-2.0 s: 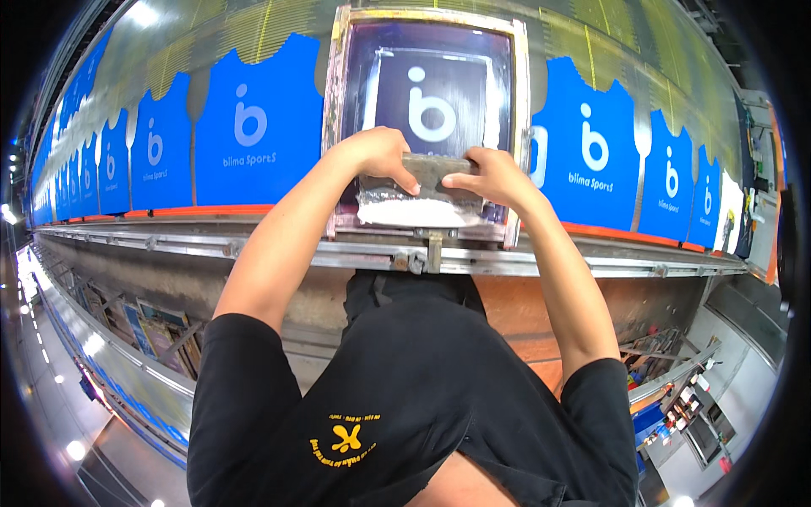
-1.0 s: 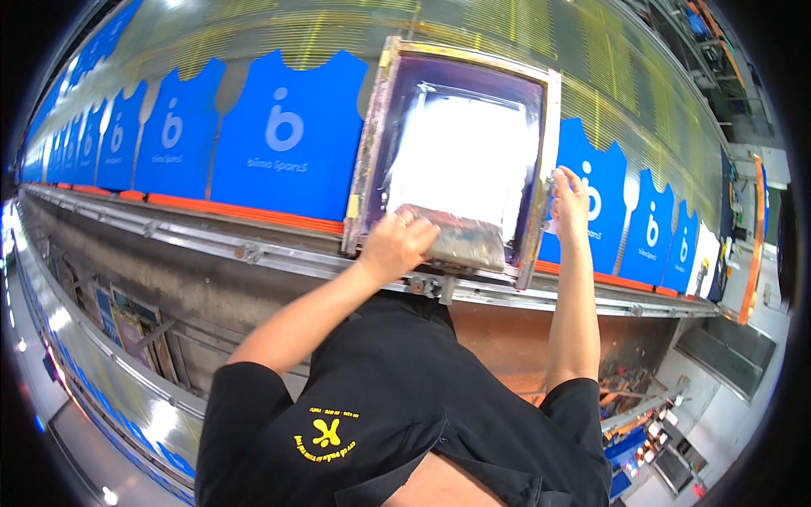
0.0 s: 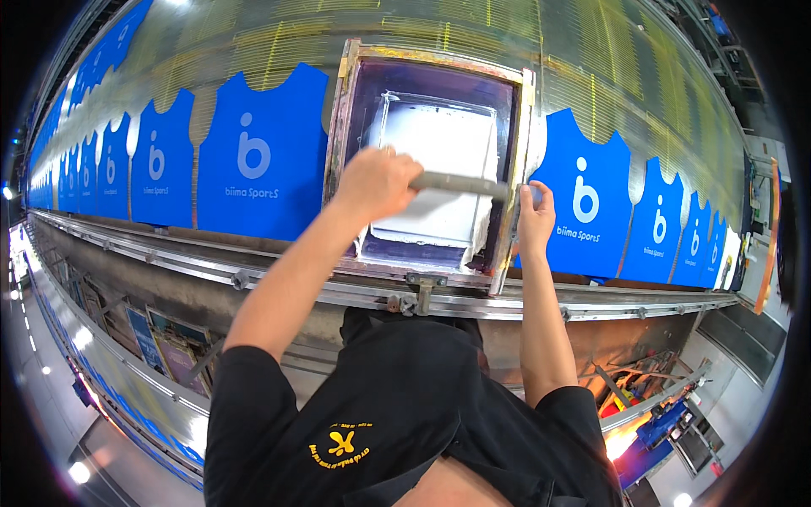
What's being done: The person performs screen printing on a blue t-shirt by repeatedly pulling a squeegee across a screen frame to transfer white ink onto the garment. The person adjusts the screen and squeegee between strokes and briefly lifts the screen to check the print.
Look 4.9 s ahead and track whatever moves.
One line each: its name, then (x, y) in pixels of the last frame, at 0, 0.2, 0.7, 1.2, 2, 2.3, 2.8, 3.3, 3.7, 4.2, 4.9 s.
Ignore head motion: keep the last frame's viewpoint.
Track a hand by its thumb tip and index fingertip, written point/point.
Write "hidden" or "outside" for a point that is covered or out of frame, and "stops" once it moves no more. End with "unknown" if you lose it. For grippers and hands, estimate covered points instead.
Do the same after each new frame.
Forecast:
wooden-framed printing screen: (431, 162) (429, 163) (430, 165) (430, 165) (430, 165) (430, 165) (430, 165) (430, 165) (430, 165) (433, 167) (401, 153)
ink-stained squeegee: (444, 188) (451, 114) (448, 90) (425, 255) (448, 85) (430, 224) (447, 86) (435, 242) (435, 233) (454, 97) (389, 258)
left hand: (411, 190)/(413, 178) (430, 118)/(424, 106) (431, 99)/(419, 86) (391, 261)/(399, 242) (432, 100)/(419, 85) (409, 227)/(398, 212) (433, 102)/(413, 85) (418, 253)/(399, 237) (423, 244)/(408, 221) (437, 106)/(426, 89) (355, 268)/(364, 247)
right hand: (524, 186)/(529, 184) (523, 189)/(530, 187) (470, 103)/(492, 95) (453, 265)/(457, 255) (467, 102)/(489, 96) (456, 229)/(467, 215) (463, 101)/(487, 95) (454, 252)/(472, 243) (473, 222)/(490, 216) (528, 186)/(529, 188) (525, 163)/(523, 161)

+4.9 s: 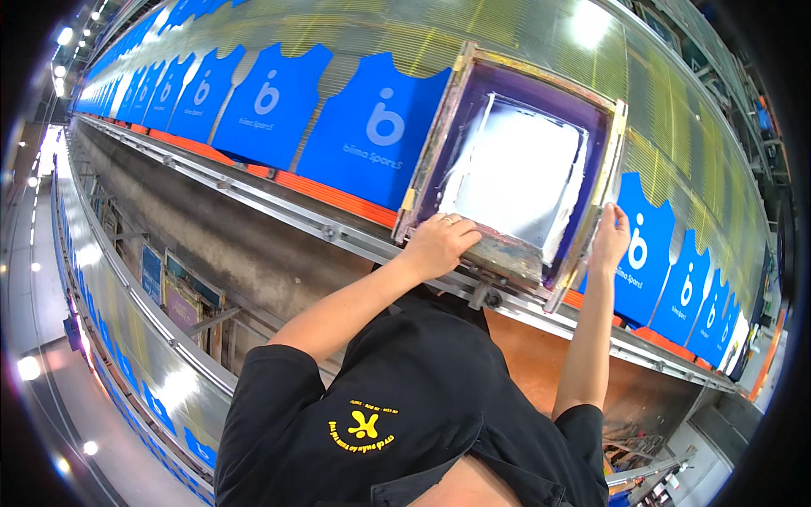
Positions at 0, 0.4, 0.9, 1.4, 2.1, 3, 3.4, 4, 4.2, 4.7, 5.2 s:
wooden-framed printing screen: (513, 171) (403, 135) (402, 141) (391, 132) (391, 132) (391, 132) (391, 132) (391, 132) (391, 132) (406, 141) (399, 132)
ink-stained squeegee: (492, 251) (368, 205) (415, 84) (421, 70) (352, 226) (370, 169) (415, 76) (369, 182) (376, 162) (416, 82) (352, 195)
left hand: (456, 254)/(474, 235) (335, 210)/(354, 189) (394, 87)/(395, 80) (403, 78)/(396, 68) (320, 227)/(331, 212) (351, 178)/(346, 163) (402, 84)/(393, 72) (348, 187)/(348, 174) (355, 162)/(360, 151) (400, 86)/(399, 78) (328, 201)/(336, 184)
right hand: (606, 204)/(603, 204) (489, 164)/(491, 167) (472, 164)/(482, 170) (432, 81)/(451, 76) (377, 242)/(378, 225) (383, 181)/(398, 172) (423, 85)/(444, 84) (376, 192)/(403, 192) (435, 141)/(449, 148) (483, 156)/(487, 167) (496, 135)/(503, 141)

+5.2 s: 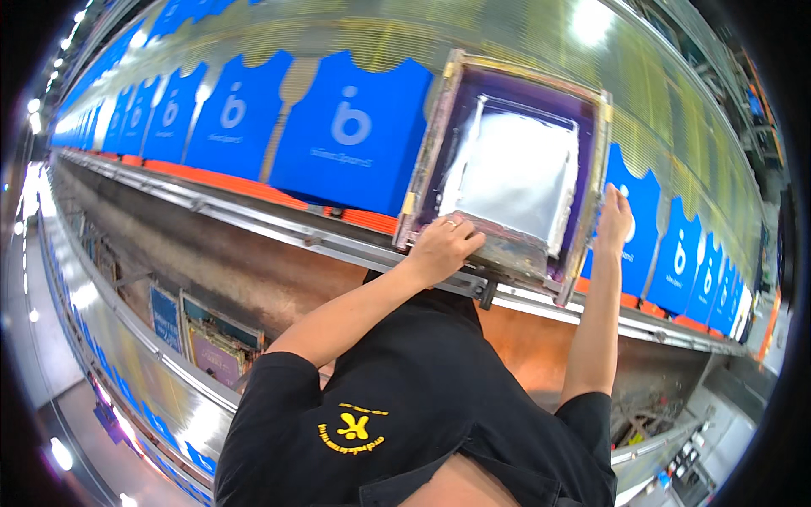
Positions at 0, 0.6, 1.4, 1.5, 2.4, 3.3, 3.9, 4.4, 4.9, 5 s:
wooden-framed printing screen: (509, 171) (371, 133) (356, 127) stops
ink-stained squeegee: (497, 250) (339, 197) (382, 70) (383, 71) (356, 129) (373, 78) (341, 191) (359, 129) (375, 86) (361, 118)
left hand: (463, 254)/(479, 239) (304, 209)/(322, 188) (363, 78)/(358, 70) (364, 77)/(358, 70) (338, 139)/(331, 125) (358, 88)/(347, 76) (325, 199)/(315, 186) (337, 135)/(341, 122) (357, 93)/(360, 83) (344, 126)/(348, 111)
right hand: (608, 185)/(606, 186) (449, 149)/(457, 152) (392, 78)/(415, 65) (393, 81)/(415, 77) (369, 140)/(386, 132) (386, 86)/(406, 78) (360, 205)/(371, 194) (458, 135)/(470, 145) (454, 139)/(459, 148) (452, 133)/(458, 142)

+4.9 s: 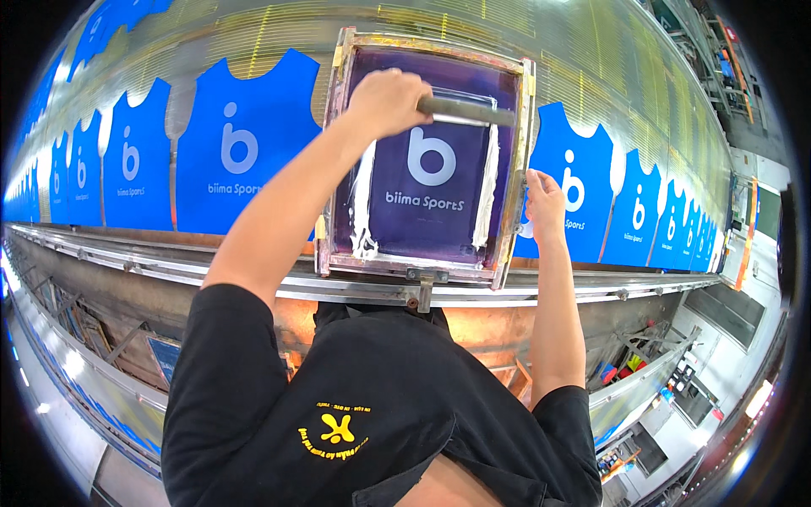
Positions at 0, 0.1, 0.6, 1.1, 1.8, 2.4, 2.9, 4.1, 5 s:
wooden-framed printing screen: (427, 158) (429, 160) (367, 145) (260, 145) (247, 148) (247, 148) (247, 148) (247, 148) (271, 146)
ink-stained squeegee: (450, 112) (441, 154) (364, 244) (235, 219) (260, 73) (239, 248) (253, 80) (243, 218) (258, 74)
left hand: (427, 120)/(425, 104) (420, 163)/(420, 143) (330, 257)/(348, 234) (208, 230)/(218, 211) (240, 82)/(237, 74) (216, 261)/(221, 241) (237, 95)/(232, 81) (230, 223)/(220, 212) (241, 87)/(240, 76)
right hand: (530, 171)/(526, 173) (531, 167)/(527, 169) (495, 147)/(494, 147) (347, 148)/(358, 148) (277, 79)/(295, 58) (271, 267)/(262, 254) (269, 88)/(289, 76) (263, 224)/(268, 212) (351, 144)/(362, 150)

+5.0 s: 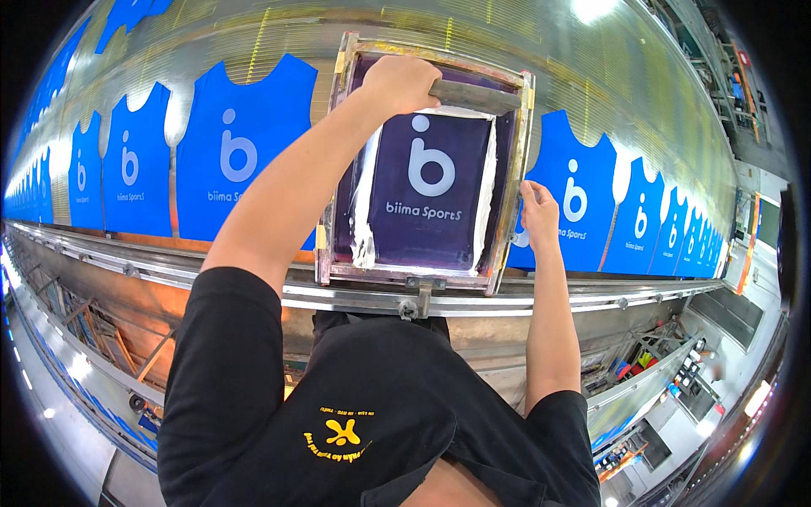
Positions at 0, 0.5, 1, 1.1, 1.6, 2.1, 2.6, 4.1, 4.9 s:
wooden-framed printing screen: (427, 165) (428, 162) (270, 149) (258, 150) (265, 154) (241, 159) stops
ink-stained squeegee: (456, 96) (425, 267) (256, 249) (242, 250) (258, 84) (254, 113) (242, 268) (242, 191) (256, 100)
left hand: (436, 103)/(426, 89) (389, 285)/(405, 262) (232, 263)/(236, 244) (218, 262)/(222, 242) (237, 95)/(235, 86) (236, 120)/(232, 114) (216, 282)/(224, 260) (226, 196)/(217, 190) (237, 114)/(240, 94)
right hand: (523, 182)/(521, 185) (546, 170)/(542, 170) (367, 155)/(371, 156) (348, 154)/(356, 155) (347, 157)/(360, 163) (269, 122)/(283, 110) (270, 289)/(261, 276) (254, 202)/(268, 188) (355, 150)/(374, 155)

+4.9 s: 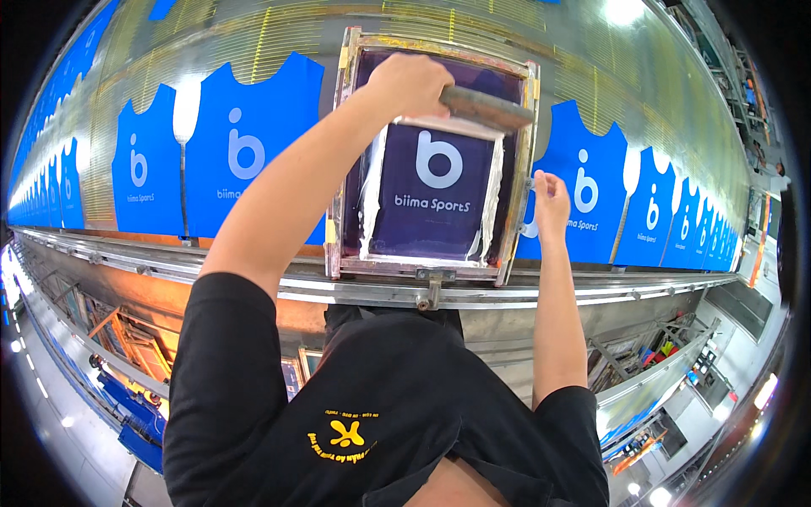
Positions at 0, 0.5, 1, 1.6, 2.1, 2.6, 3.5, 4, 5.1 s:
wooden-framed printing screen: (433, 158) (437, 162) (313, 143) (267, 150) (248, 155) stops
ink-stained squeegee: (466, 108) (438, 237) (311, 241) (255, 102) (262, 83) (252, 254) (243, 203) (260, 74) (249, 155)
left hand: (444, 117)/(436, 95) (405, 254)/(416, 227) (281, 255)/(296, 230) (232, 113)/(234, 103) (243, 99)/(237, 93) (226, 266)/(232, 247) (226, 196)/(221, 191) (245, 91)/(234, 83) (230, 170)/(231, 147)
right hand: (537, 170)/(542, 174) (544, 163)/(540, 166) (434, 147)/(436, 145) (349, 155)/(364, 155) (278, 94)/(296, 77) (278, 278)/(271, 262) (262, 204)/(268, 187) (273, 83)/(293, 67) (344, 144)/(367, 144)

